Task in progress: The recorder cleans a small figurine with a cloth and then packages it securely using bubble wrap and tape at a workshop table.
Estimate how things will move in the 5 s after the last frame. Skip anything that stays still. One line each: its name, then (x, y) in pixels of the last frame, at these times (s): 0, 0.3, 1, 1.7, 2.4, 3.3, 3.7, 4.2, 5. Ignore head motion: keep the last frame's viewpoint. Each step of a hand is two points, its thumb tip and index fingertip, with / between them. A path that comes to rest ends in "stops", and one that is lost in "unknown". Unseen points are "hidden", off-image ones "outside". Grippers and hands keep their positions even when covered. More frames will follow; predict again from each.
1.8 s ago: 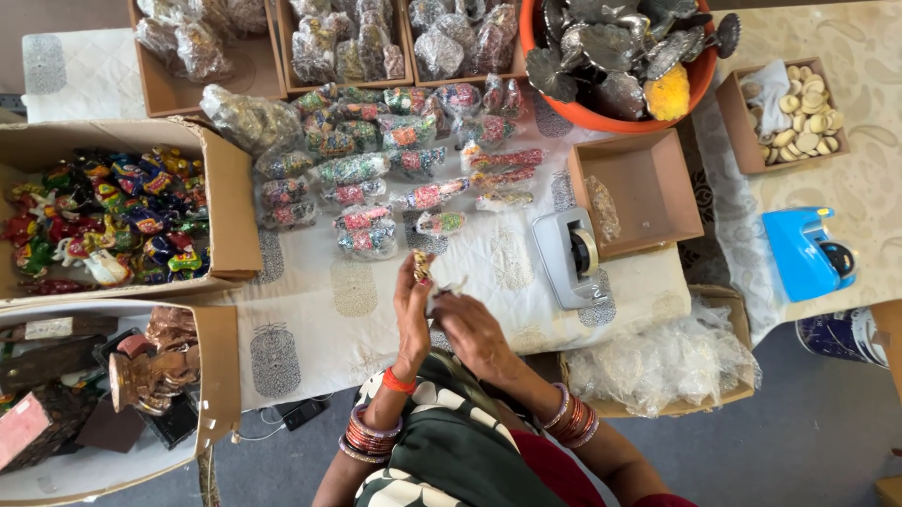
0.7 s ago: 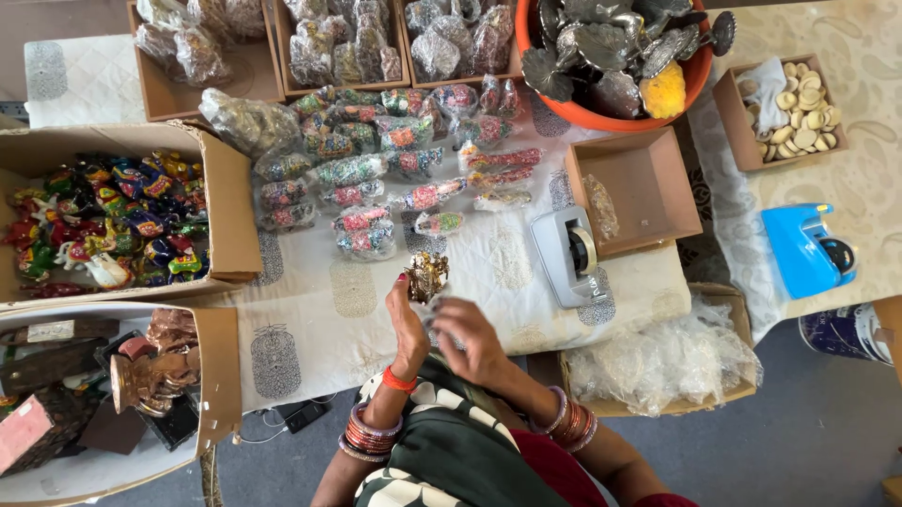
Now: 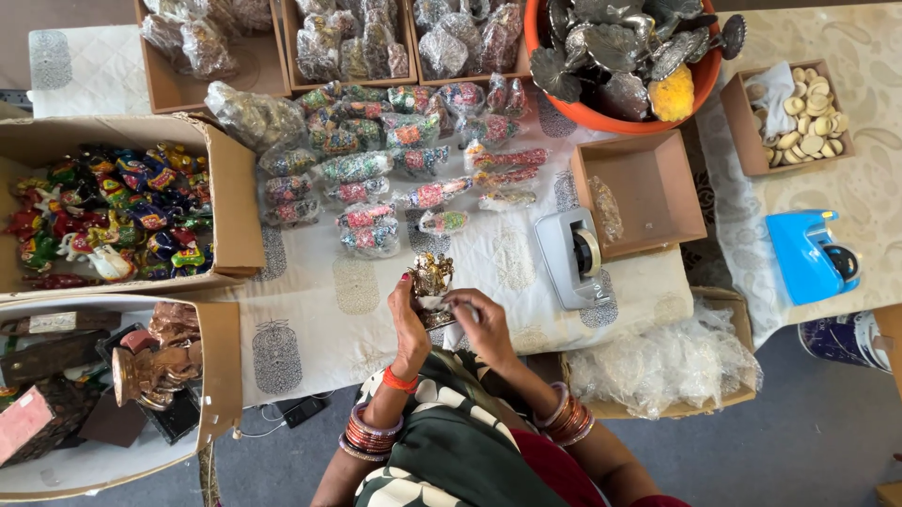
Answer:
small golden figurine: (433, 287) (426, 282) (432, 291) (428, 284) (427, 303) (431, 298) (427, 301) (348, 292) hidden
white cleaning cloth: (451, 327) (448, 323) (445, 341) (458, 310) (435, 289) (449, 282) (469, 304) (482, 288) (482, 288)
left hand: (399, 288)/(405, 278) (394, 287)/(401, 276) (401, 280)/(412, 267) (391, 287)/(417, 251) (399, 292)/(428, 276) (408, 280)/(437, 272) (425, 291)/(440, 297) (378, 306)/(338, 294) (498, 386)/(502, 380)
right hand: (454, 308)/(445, 304) (449, 318)/(441, 316) (451, 303)/(444, 297) (456, 289)/(452, 277) (437, 317)/(429, 279) (448, 286)/(440, 275) (463, 282)/(459, 273) (516, 307)/(522, 295) (582, 370)/(612, 333)

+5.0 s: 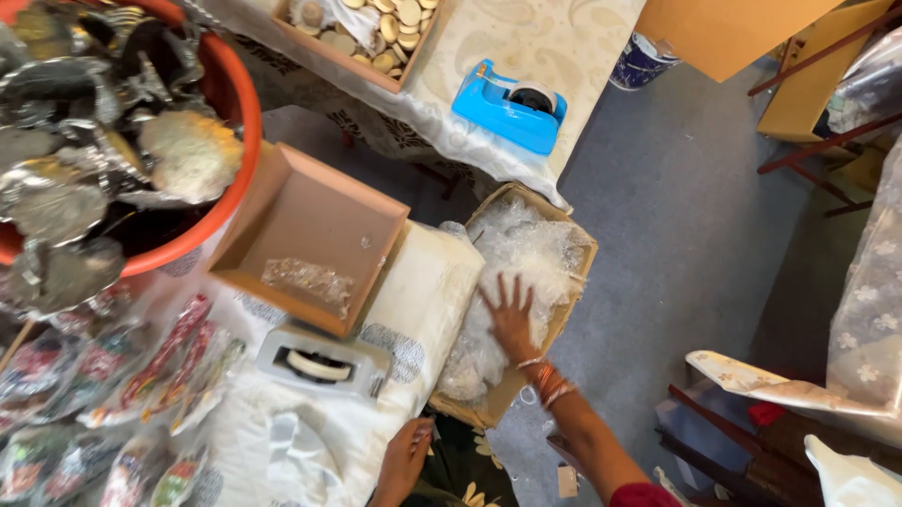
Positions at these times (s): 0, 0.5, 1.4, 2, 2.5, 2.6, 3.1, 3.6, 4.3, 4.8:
pile of bubble wrap pieces: (510, 289) (533, 256) (545, 261) (543, 270) (554, 253) (550, 249) (559, 233) (537, 273) (525, 270) (519, 278)
left hand: (429, 437)/(429, 424) (494, 332)/(490, 313) (514, 304)/(502, 289) (517, 323)/(503, 312) (538, 328)/(558, 290) (515, 318)/(531, 289) (521, 279)/(516, 233) (517, 366)/(510, 332) (467, 399)/(480, 368) (434, 386)/(442, 365)
right hand: (488, 332)/(478, 284) (567, 219)/(569, 202) (591, 271)/(596, 240) (558, 274)/(548, 245) (556, 269)/(555, 241) (556, 266)/(558, 238) (555, 265)/(565, 239) (539, 269)/(547, 238) (533, 282)/(579, 275) (609, 248)/(620, 241)

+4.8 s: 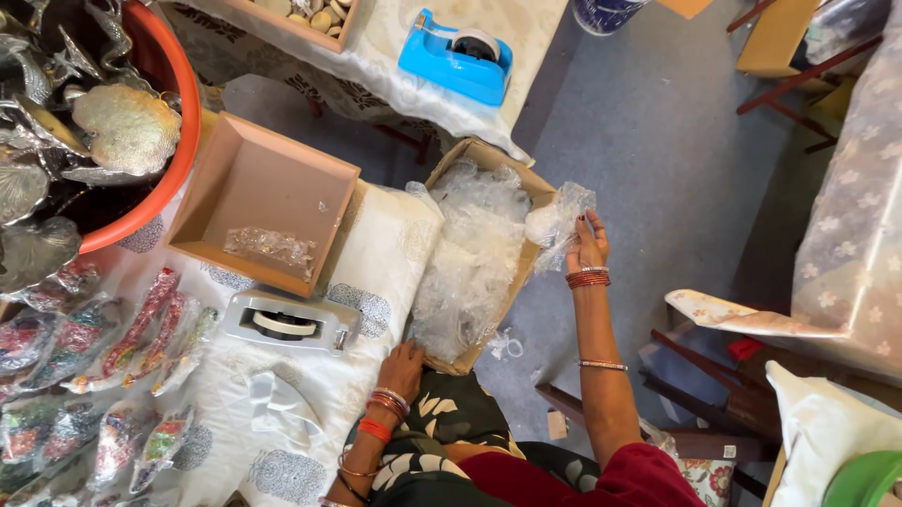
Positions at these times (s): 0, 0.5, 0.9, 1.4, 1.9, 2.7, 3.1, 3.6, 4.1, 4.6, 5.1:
bubble wrap sheet: hidden hidden hidden (470, 304) (398, 355) (301, 476) outside outside (236, 396) (269, 450) (248, 447)
thin clear plastic sheet: hidden hidden hidden hidden (399, 310) (250, 420) (275, 343) outside (262, 479) (451, 313) (489, 273)
pile of bubble wrap pieces: (472, 253) (472, 253) (472, 253) (493, 263) (484, 277) stops
left hand: (416, 368)/(422, 347) (486, 306)/(451, 251) (455, 304)/(461, 297) (455, 330)/(447, 284) (401, 371)/(398, 341) outside/(264, 439) outside outside (272, 423)/(266, 416) (224, 448)/(251, 417) (253, 442)/(253, 431)
right hand: (579, 219)/(590, 210) (538, 249)/(505, 243) (522, 263)/(523, 246) (493, 292)/(499, 262) (483, 268)/(478, 252) (300, 449)/(282, 427) (294, 364)/(287, 344) outside (254, 502)/(242, 454) (460, 305)/(459, 299) (532, 284)/(533, 265)

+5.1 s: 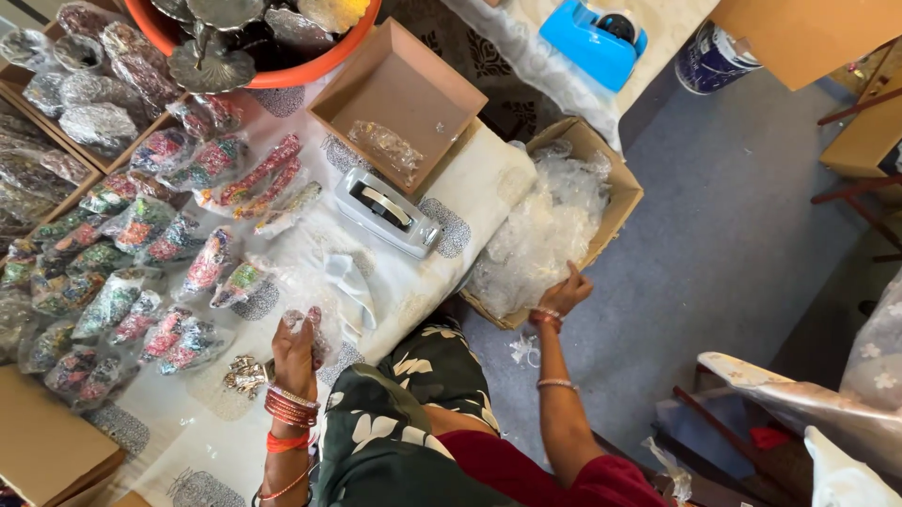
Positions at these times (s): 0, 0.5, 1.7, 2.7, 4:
bubble wrap sheet: (303, 321) (284, 329) (41, 442) (63, 441) (145, 446)
left hand: (309, 317)/(310, 310) (265, 339)/(275, 329) (60, 483)/(41, 477) (17, 493)/outside (115, 447)/(97, 407)
right hand: (570, 281)/(576, 262) (573, 199)/(579, 193) (100, 433)/(68, 397) (141, 389)/(122, 335) (115, 402)/(115, 395)

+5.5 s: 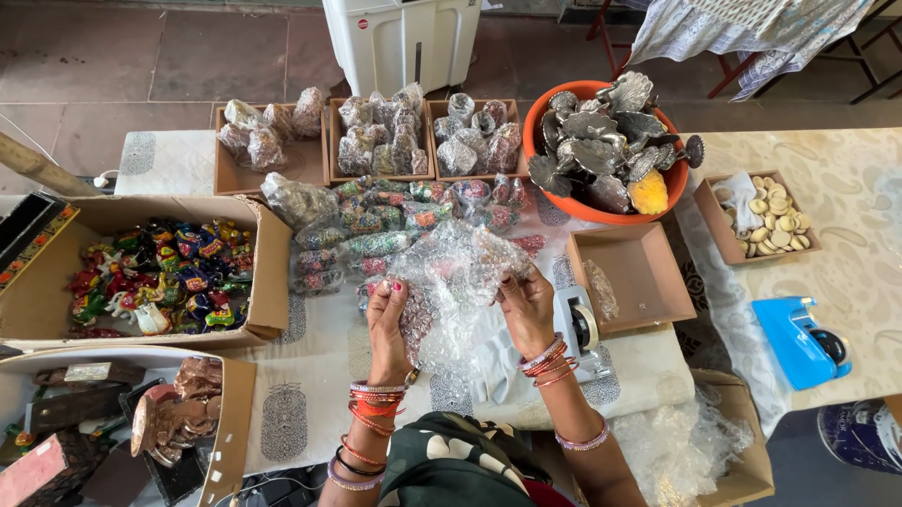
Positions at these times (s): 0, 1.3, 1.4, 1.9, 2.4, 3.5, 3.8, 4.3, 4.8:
bubble wrap sheet: (458, 289) (473, 297) (473, 305) (469, 308) (473, 307) (472, 282) (467, 285) (472, 289) (464, 291)
left hand: (400, 287)/(403, 289) (435, 290)/(447, 289) (440, 294)/(444, 289) (425, 291)/(432, 293) (431, 293)/(439, 292) (444, 291)/(446, 288) (447, 291)/(446, 283) (447, 286)/(436, 290) (431, 283)/(422, 280)
right hand: (506, 278)/(502, 262) (489, 290)/(486, 292) (488, 288)/(490, 295) (490, 297)/(490, 274) (501, 310)/(499, 288) (487, 295)/(480, 287) (485, 299)/(483, 286) (482, 306)/(492, 281) (490, 317)/(497, 302)

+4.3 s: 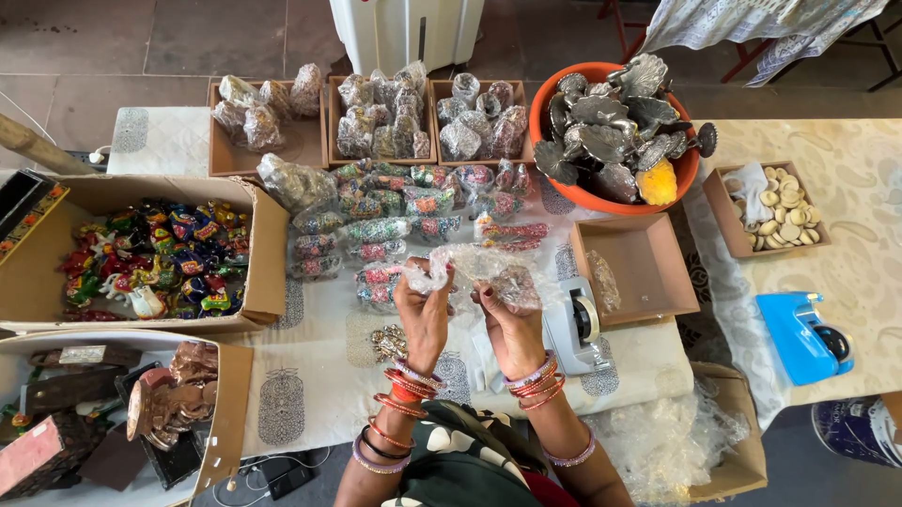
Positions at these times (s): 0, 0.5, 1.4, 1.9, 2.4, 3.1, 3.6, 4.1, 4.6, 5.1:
bubble wrap sheet: (476, 276) (468, 278) (487, 287) (483, 287) (499, 292) (481, 300) (493, 304) (378, 321) (386, 333) (470, 360)
left hand: (451, 272)/(439, 275) (435, 268)/(426, 265) (428, 270)/(438, 249) (450, 293)/(444, 267) (461, 293)/(449, 285) (427, 335)/(414, 265) (484, 331)/(477, 282) (453, 332)/(489, 304) (473, 332)/(475, 326) (451, 315)/(452, 319)
right hand: (486, 293)/(497, 268) (494, 304)/(501, 289) (500, 322)/(495, 314) (518, 308)/(512, 302) (503, 329)/(499, 318) (508, 323)/(509, 297) (490, 327)/(481, 294) (512, 340)/(498, 310) (517, 341)/(514, 328) (535, 343)/(527, 336)

